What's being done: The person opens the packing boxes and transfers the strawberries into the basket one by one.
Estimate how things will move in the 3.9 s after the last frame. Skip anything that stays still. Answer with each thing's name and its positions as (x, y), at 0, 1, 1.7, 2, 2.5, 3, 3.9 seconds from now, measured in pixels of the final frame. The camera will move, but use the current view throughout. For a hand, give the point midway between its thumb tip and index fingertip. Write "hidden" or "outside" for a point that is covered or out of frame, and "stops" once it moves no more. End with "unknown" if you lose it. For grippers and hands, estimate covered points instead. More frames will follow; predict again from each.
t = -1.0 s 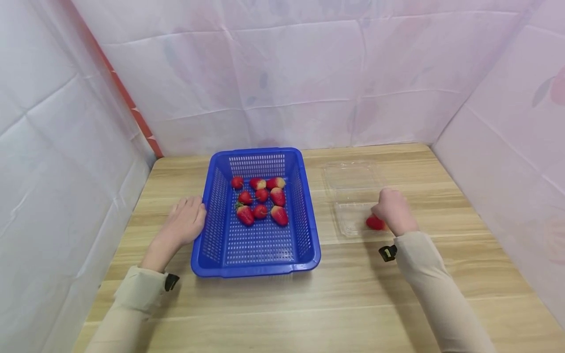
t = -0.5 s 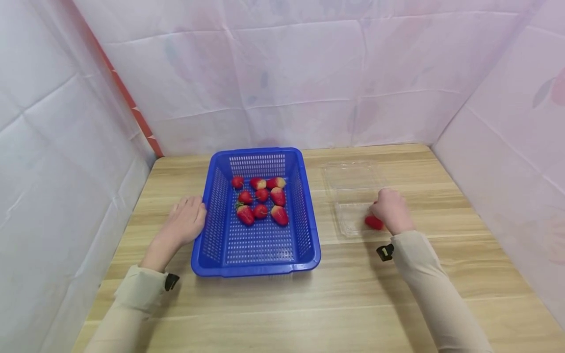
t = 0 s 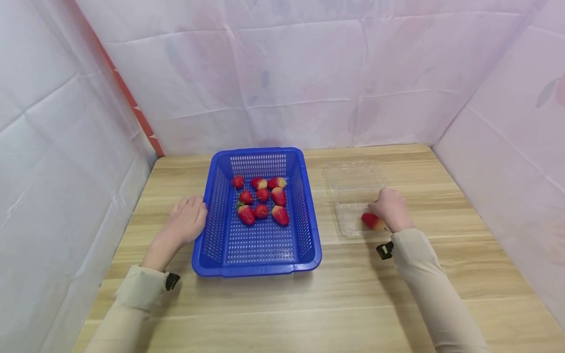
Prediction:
small red strawberry: hidden (366, 212) (363, 210) (359, 211) (357, 212) (357, 209) (342, 192)
right hand: (388, 210) (382, 207) (375, 210) (369, 213) (369, 213) (366, 210) (351, 194)

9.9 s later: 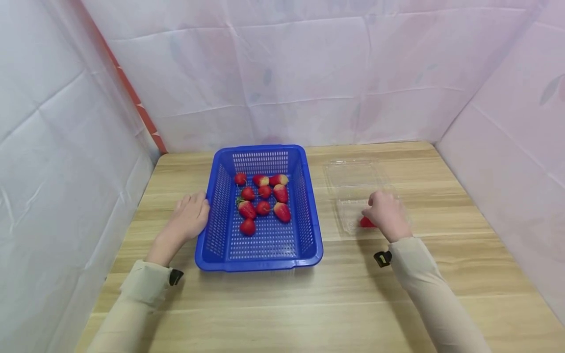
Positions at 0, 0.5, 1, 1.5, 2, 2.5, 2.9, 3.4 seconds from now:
red strawberry with yellow top: (368, 222) (361, 221) (359, 221) (359, 219) (355, 212) (354, 201) (350, 182) (310, 173)
clear plastic clamshell box: (362, 196) (362, 196) (362, 196) (362, 196) (362, 196) (358, 194) (359, 186) (359, 185)
right hand: (380, 215) (371, 217) (366, 214) (366, 211) (366, 212) (362, 204) (359, 183) (315, 173)

